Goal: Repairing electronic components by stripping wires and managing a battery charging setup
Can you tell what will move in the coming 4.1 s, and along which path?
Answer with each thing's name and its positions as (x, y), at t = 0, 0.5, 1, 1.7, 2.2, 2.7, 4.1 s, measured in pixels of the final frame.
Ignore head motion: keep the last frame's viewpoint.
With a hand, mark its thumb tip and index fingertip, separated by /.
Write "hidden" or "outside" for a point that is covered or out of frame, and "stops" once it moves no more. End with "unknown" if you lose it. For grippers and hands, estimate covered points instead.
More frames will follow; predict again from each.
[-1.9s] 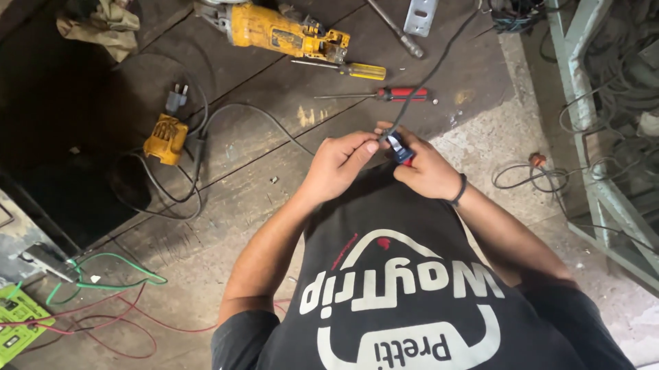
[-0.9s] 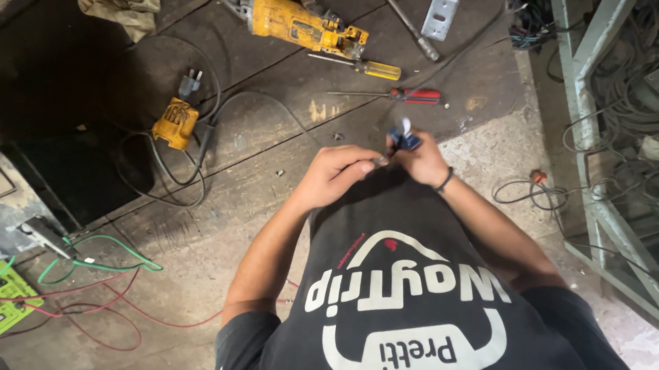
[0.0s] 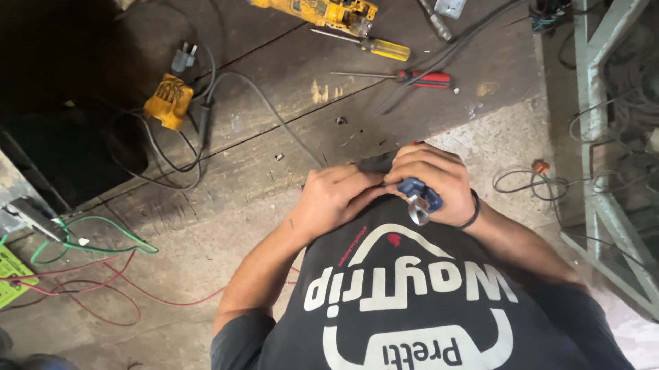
red and blue cutting pliers: (418, 196) (457, 155) (428, 179) (421, 184) (422, 188) stops
black power cord with strain relief: (257, 90) (251, 99) (260, 102) (260, 110) (264, 111) stops
left hand: (385, 192)/(386, 183) (383, 200)/(381, 193) (382, 198)/(381, 196) (383, 206)/(382, 200) (383, 209)/(382, 203) (383, 205)/(383, 207) (380, 207)/(380, 211)
right hand: (385, 185)/(388, 179) (435, 188)/(432, 156) (450, 162)/(423, 147) (435, 165)/(415, 147) (444, 163)/(430, 156) (440, 166)/(418, 148) (437, 166)/(415, 153)

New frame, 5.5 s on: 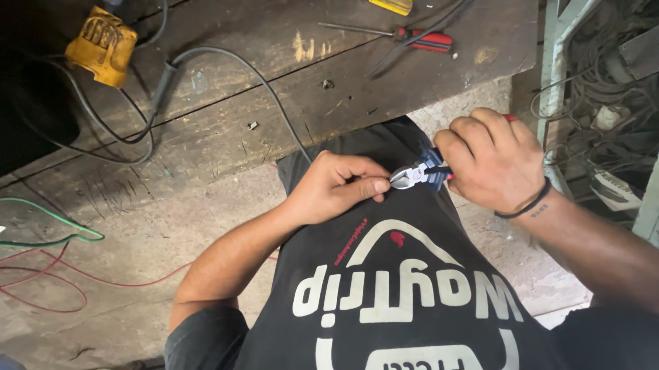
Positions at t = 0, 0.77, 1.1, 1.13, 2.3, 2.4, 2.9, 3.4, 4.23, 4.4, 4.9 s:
red and blue cutting pliers: (433, 170) (445, 162) (437, 158) (436, 158) (432, 166) (433, 165) (432, 166) (433, 170) (507, 149) (447, 169) (432, 163)
black power cord with strain relief: (252, 68) (263, 74) (256, 73) (255, 73) (256, 76) (255, 75) (257, 72) (260, 74) (262, 72) (266, 73) (259, 76)
left hand: (388, 185)/(389, 193) (390, 181)/(400, 177) (391, 173)/(394, 186) (391, 173)/(394, 186) (390, 178)/(396, 190) (390, 177)/(397, 189) (392, 181)/(391, 195) (395, 182)/(394, 196) (392, 182)/(400, 179) (392, 182)/(403, 180) (392, 178)/(385, 198)
right hand: (456, 143)/(442, 136) (472, 167)/(451, 126) (470, 132)/(440, 120) (469, 131)/(440, 121) (459, 138)/(436, 128) (464, 140)/(440, 132) (456, 151)/(434, 129) (460, 152)/(440, 135) (459, 166)/(459, 151) (459, 160)/(443, 139) (453, 131)/(429, 122)

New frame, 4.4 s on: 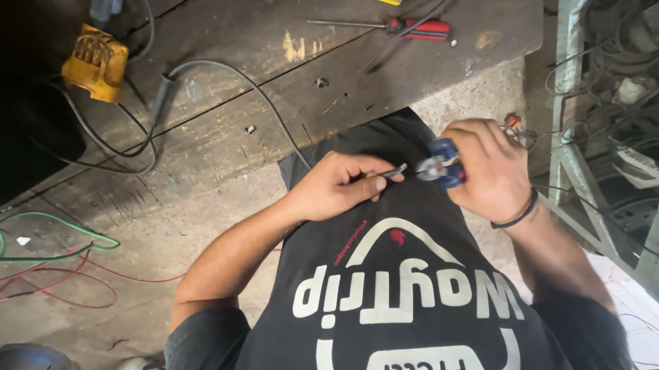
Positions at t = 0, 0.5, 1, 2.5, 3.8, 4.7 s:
red and blue cutting pliers: (445, 164) (426, 161) (422, 161) (423, 153) (498, 127) (418, 157)
black power cord with strain relief: (250, 80) (242, 84) stops
left hand: (386, 183)/(398, 180) (384, 180)/(379, 200) (381, 179)/(371, 205) (381, 175)/(395, 178) (380, 177)/(394, 176) (381, 179)/(394, 181)
right hand: (458, 154)/(439, 134) (447, 127)/(422, 119) (449, 127)/(431, 129) (446, 129)/(419, 111) (472, 150)/(462, 125) (433, 131)/(420, 118)

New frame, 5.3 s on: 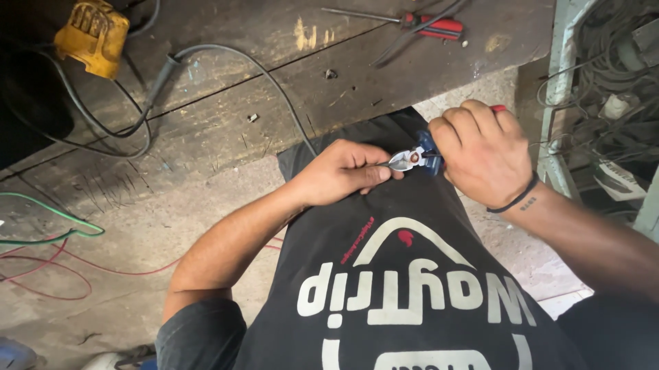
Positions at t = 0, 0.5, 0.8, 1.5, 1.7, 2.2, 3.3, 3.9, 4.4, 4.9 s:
red and blue cutting pliers: (428, 154) (482, 136) (432, 151) (426, 153) (428, 152) (458, 90) (428, 147) (425, 151) (426, 151) (453, 71)
black power cord with strain relief: (257, 64) (260, 61) (256, 64) (251, 64) (251, 62) (266, 59) (261, 64) (259, 64) (262, 61) (272, 59)
left hand: (393, 173)/(398, 181) (393, 173)/(402, 174) (393, 169)/(397, 176) (391, 173)/(395, 181) (395, 174)/(398, 181) (394, 171)/(404, 168) (388, 168)/(399, 177) (387, 168)/(402, 177) (392, 167)/(381, 190) (392, 172)/(406, 168)
right hand: (452, 131)/(439, 124) (468, 138)/(467, 123) (458, 130)/(434, 118) (447, 126)/(437, 120) (448, 131)/(434, 123) (456, 114)/(459, 88) (441, 122)/(424, 110) (443, 127)/(427, 120) (448, 130)/(431, 122) (456, 88)/(469, 64)

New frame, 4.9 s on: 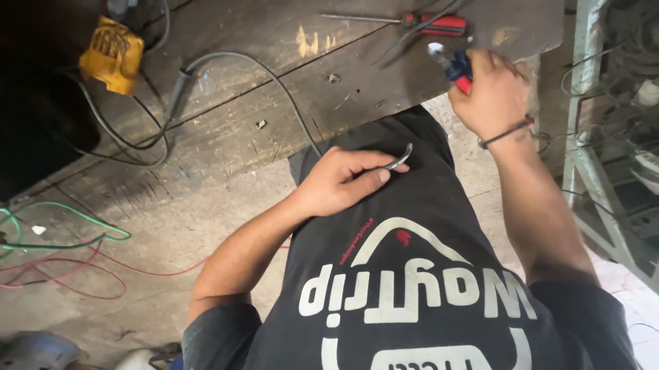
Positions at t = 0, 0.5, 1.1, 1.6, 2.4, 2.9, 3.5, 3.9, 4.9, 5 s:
red and blue cutting pliers: (456, 68) (469, 53) stops
black power cord with strain relief: (267, 70) (286, 55) (274, 69) (283, 49) (271, 58) (280, 55) (284, 54) (274, 51) stops
left hand: (388, 174)/(402, 169) (398, 168)/(401, 161) (386, 153)/(392, 160) (389, 150)/(386, 147) (387, 141)/(380, 159) (392, 155)/(387, 158) (389, 159)/(383, 151) (374, 136)/(376, 141) (373, 130)/(379, 121) (368, 124)/(375, 116)
right hand: (459, 85)/(472, 61) (401, 158)/(404, 143) (403, 148)/(393, 146) (398, 143)/(395, 142) (404, 139)/(391, 145) (403, 141)/(394, 149) (395, 137)/(386, 143) (391, 126)/(384, 127) (392, 114)/(382, 118) (388, 115)/(382, 113)

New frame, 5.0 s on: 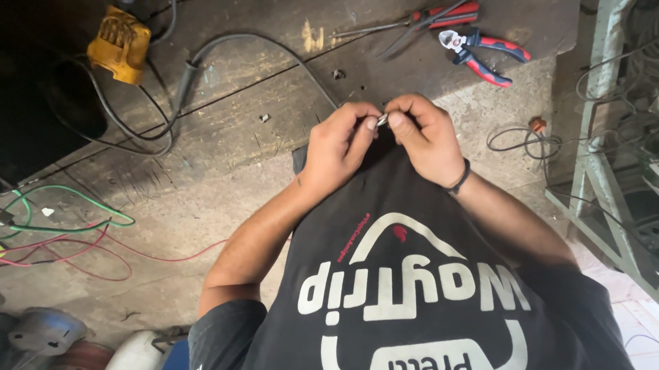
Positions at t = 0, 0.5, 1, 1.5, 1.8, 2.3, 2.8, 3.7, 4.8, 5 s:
black power cord with strain relief: (278, 43) (274, 40) (278, 45) (277, 41) (276, 38) (275, 33) (280, 26) (280, 19) (279, 34) (278, 34)
left hand: (371, 120)/(379, 113) (368, 116)/(378, 117) (382, 141)/(404, 128) (383, 164)/(392, 154) (359, 186)/(379, 169) (350, 174)/(352, 168) (375, 163)/(381, 152) (362, 150)/(364, 136) (361, 148)/(363, 138) (361, 153)/(362, 149)
right hand: (393, 113)/(387, 110) (386, 123)/(394, 112) (402, 135)/(402, 143) (397, 153)/(402, 147) (396, 149)/(399, 146) (396, 141)/(398, 140) (386, 148)/(391, 152) (368, 144)/(372, 140) (371, 137)/(374, 145) (371, 138)/(369, 147)

